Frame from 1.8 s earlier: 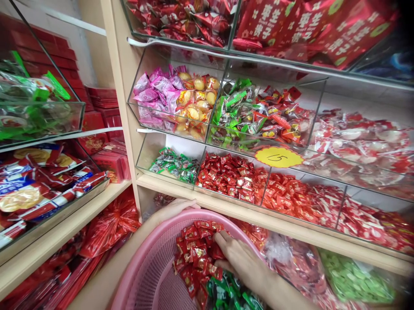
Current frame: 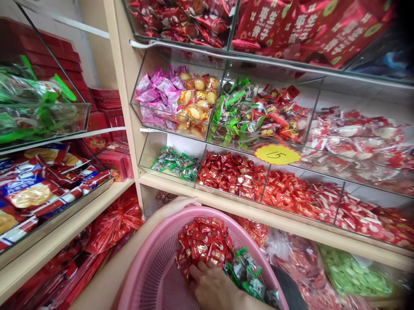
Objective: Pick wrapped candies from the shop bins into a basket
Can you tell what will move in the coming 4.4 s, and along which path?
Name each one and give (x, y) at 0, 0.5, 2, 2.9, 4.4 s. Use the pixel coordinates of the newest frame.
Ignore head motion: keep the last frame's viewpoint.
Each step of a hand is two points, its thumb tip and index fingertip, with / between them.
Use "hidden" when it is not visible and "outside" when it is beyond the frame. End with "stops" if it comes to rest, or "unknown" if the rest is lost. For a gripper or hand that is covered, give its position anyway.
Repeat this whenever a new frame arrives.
pink plastic basket: (199, 270) (197, 269) (196, 259) (202, 248) (199, 270)
right hand: (190, 289)/(194, 287) (203, 279)/(204, 282) (215, 222)/(207, 220) (223, 171)/(227, 166) (201, 229)/(192, 225)

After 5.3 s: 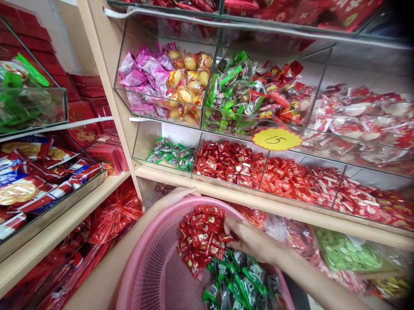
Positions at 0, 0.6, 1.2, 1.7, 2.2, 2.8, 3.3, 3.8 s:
pink plastic basket: (202, 265) (200, 249) (198, 232) (201, 231) (201, 234) (198, 236) (199, 239) (198, 257)
second handful of red wrapped candies: hidden hidden hidden hidden (202, 158) (202, 159) (205, 158) (221, 175)
right hand: (233, 244)/(229, 237) (227, 215)/(233, 215) (213, 164)/(205, 160) (213, 170)/(207, 165) (197, 161)/(203, 159) (200, 161)/(205, 158) (201, 165)/(204, 160) (214, 180)/(217, 178)

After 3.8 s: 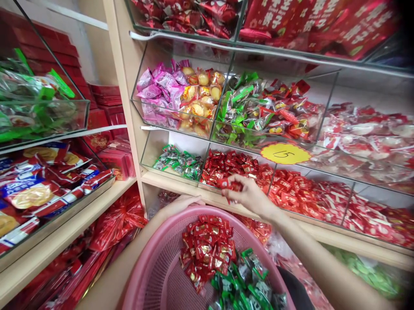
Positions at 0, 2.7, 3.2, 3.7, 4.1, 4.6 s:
pink plastic basket: (204, 270) hidden (207, 282) stops
right hand: (223, 190)/(225, 188) (229, 244)/(218, 232) (229, 224)/(227, 229) (193, 217)/(191, 217) (188, 227)/(188, 232) (187, 235)/(186, 236)

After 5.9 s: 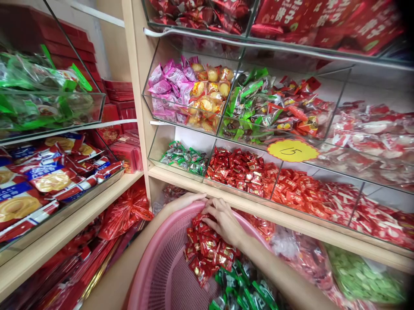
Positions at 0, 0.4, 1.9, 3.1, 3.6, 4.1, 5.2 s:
pink plastic basket: (206, 267) hidden (208, 256) hidden hidden (204, 247) (208, 237)
right hand: (203, 219)/(202, 216) (222, 179)/(218, 176) (219, 176)/(218, 170) (226, 225)/(220, 212) (224, 225)/(218, 213) (218, 227)/(213, 217) (217, 177)/(215, 172)

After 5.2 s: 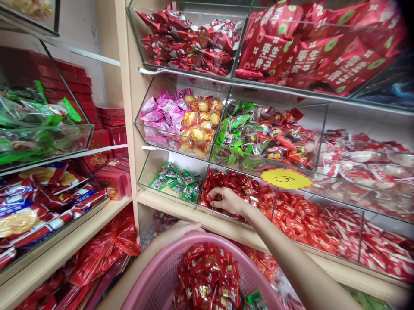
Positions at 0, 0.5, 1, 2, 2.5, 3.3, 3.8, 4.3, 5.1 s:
pink plastic basket: (202, 285) (201, 290) (200, 291) (200, 301) outside outside outside stops
third handful of red wrapped candies: hidden (212, 183) (209, 187) (208, 195) (230, 213) (175, 274) hidden hidden hidden
left hand: (200, 224)/(207, 234) (200, 224)/(206, 233) (199, 224)/(205, 233) (200, 225)/(206, 231) (199, 226)/(205, 233) (197, 225)/(201, 230) (197, 227)/(201, 228) (198, 226)/(201, 233) (197, 227)/(204, 233)
right hand: (212, 203)/(210, 198) (207, 186)/(210, 180) (206, 192)/(205, 184) (204, 190)/(207, 193) (228, 214)/(229, 214) (169, 290)/(168, 289) (167, 300)/(167, 293) (175, 287)/(171, 281) (158, 307)/(158, 308)

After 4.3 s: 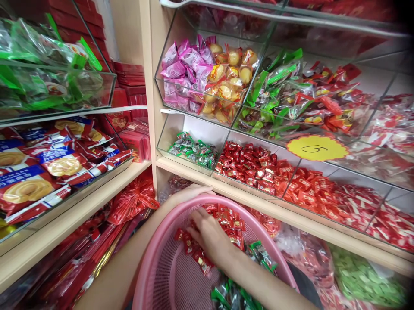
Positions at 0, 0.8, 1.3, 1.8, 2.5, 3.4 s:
pink plastic basket: (213, 263) (213, 263) (212, 255) (212, 247) (213, 241) (212, 241)
right hand: (193, 230)/(190, 226) (180, 241)/(180, 242) (178, 254)/(181, 251) (215, 192)/(210, 191) (231, 164)/(231, 161) (220, 168)/(224, 160)

